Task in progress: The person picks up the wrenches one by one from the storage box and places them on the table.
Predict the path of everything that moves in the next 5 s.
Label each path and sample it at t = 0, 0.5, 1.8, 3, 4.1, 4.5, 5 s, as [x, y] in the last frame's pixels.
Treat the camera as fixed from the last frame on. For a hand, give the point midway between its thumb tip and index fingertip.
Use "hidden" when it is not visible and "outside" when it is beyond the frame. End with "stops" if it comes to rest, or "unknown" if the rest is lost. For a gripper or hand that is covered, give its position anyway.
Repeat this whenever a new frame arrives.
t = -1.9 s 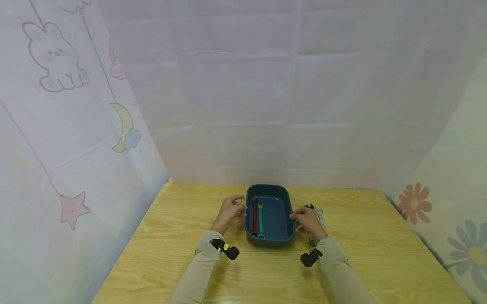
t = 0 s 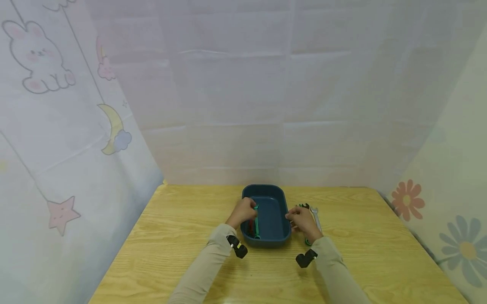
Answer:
left hand: [261, 210] [262, 211] [263, 214] [265, 209] [267, 219] stops

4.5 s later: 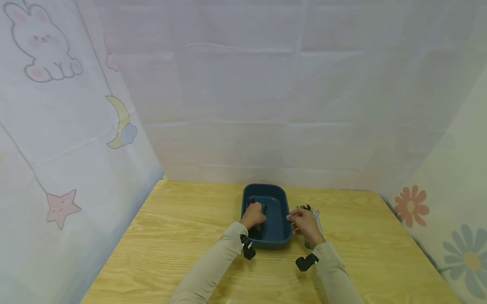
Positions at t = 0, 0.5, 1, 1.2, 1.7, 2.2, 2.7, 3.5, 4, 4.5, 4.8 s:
green wrench: [263, 221] [263, 219] [264, 218] [264, 217] [263, 213] [262, 212] [262, 211] [259, 210] [256, 209] [253, 208] [251, 207]
left hand: [267, 220] [266, 217] [266, 218] [266, 217] [266, 214] [266, 213] [265, 211] [264, 211] [262, 208] [260, 203] [258, 202]

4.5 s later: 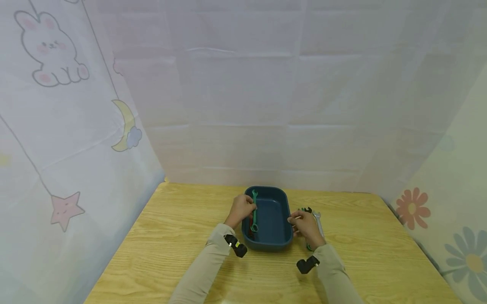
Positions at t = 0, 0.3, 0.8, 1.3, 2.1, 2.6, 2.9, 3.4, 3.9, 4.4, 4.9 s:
green wrench: [254, 210] [252, 209] [249, 209] [246, 207] [239, 207] [237, 210] [235, 213] [232, 216] [231, 218] [229, 220] [230, 222]
left hand: [261, 205] [258, 204] [255, 204] [252, 201] [245, 203] [243, 205] [241, 208] [238, 212] [237, 213] [236, 215] [236, 217]

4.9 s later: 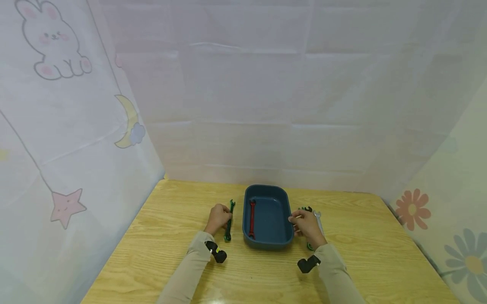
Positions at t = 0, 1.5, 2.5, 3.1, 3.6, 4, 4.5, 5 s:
left hand: [236, 215] [236, 219] [235, 218] [239, 210] [244, 207] [246, 204] [250, 203] [256, 206]

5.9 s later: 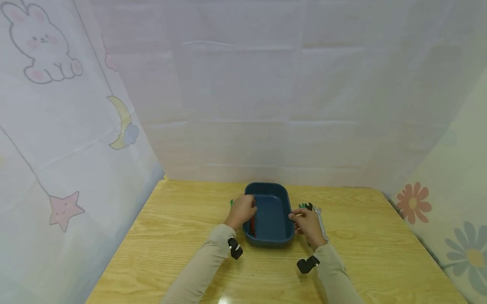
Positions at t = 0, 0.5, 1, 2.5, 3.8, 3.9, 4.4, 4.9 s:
left hand: [259, 209] [261, 212] [263, 216] [265, 213] [266, 217] [267, 217] [266, 215] [263, 214]

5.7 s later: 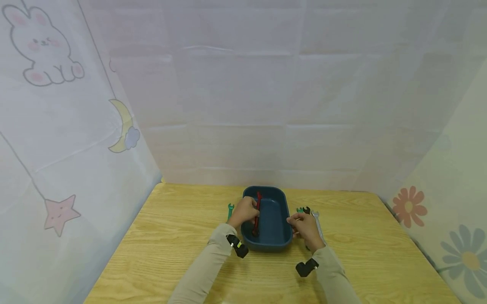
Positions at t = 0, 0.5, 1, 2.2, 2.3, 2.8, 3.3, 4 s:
red wrench: [257, 214] [254, 211] [252, 209] [245, 209] [244, 209] [240, 210] [237, 210] [229, 212]
left hand: [263, 210] [261, 207] [258, 205] [251, 205] [250, 206] [246, 207] [243, 207] [234, 209]

